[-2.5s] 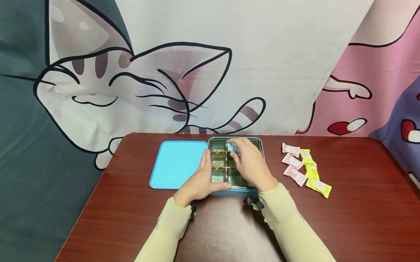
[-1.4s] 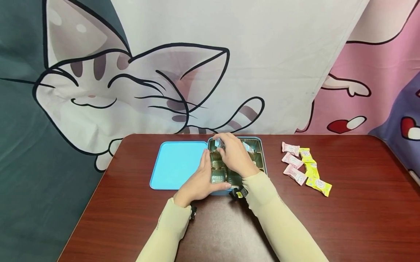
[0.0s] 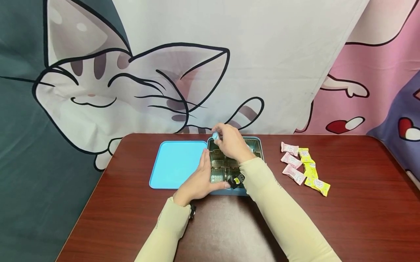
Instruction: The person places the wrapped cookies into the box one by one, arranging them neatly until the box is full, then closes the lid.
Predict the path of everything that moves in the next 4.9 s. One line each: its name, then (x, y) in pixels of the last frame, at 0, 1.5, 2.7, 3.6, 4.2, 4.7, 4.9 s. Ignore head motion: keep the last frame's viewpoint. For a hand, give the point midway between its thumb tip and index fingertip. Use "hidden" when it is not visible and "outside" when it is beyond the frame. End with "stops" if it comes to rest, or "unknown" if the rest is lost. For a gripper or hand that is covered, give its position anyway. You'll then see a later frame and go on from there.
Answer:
light blue wrapped cookie: (216, 136) (214, 147) stops
right hand: (212, 136) (210, 146) (217, 145) (241, 151) (263, 159) (270, 163) (274, 164)

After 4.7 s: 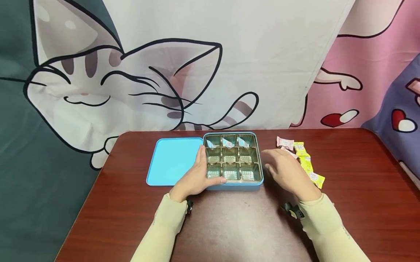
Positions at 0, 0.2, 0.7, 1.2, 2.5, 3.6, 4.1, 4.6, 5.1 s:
pink wrapped cookie: (288, 167) (288, 167) (288, 167) (283, 164) (282, 162) (282, 157) (281, 153) (279, 152) (275, 150)
right hand: (265, 158) (269, 159) (281, 166) (283, 169) (281, 165) (279, 155) (277, 152) (275, 150) (274, 150)

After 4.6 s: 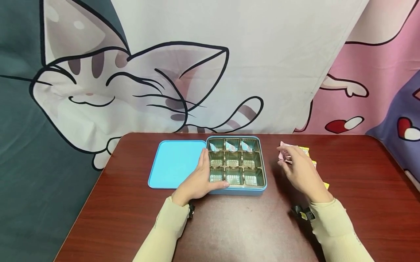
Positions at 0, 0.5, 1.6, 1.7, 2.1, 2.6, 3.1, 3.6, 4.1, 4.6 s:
pink wrapped cookie: (285, 157) (281, 156) (269, 154) (267, 154) (261, 156) (257, 157) (253, 160) (250, 160) stops
right hand: (280, 155) (278, 154) (269, 152) (268, 153) (262, 156) (257, 157) (253, 159) (254, 158) (251, 160) (250, 161)

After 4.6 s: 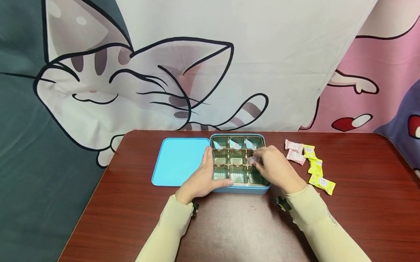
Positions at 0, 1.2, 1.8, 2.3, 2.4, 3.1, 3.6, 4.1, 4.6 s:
right hand: (255, 160) (260, 159) (270, 157) (281, 156) (283, 156) (293, 156) (296, 160) stops

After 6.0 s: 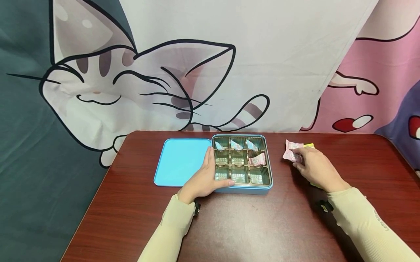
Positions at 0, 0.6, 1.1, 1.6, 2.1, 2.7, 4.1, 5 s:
pink wrapped cookie: (291, 156) (288, 154) (284, 154) (279, 154) (275, 154) (269, 155) (251, 155) (243, 156)
right hand: (296, 160) (293, 158) (289, 157) (284, 157) (279, 157) (272, 157) (255, 157) (247, 159)

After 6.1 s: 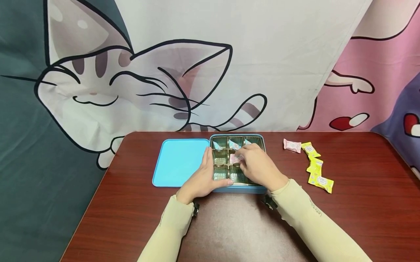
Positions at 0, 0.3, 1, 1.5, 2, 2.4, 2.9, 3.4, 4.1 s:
right hand: (239, 158) (237, 160) (233, 161) (234, 161) (236, 161) (241, 158) (251, 153) (262, 147) (276, 147)

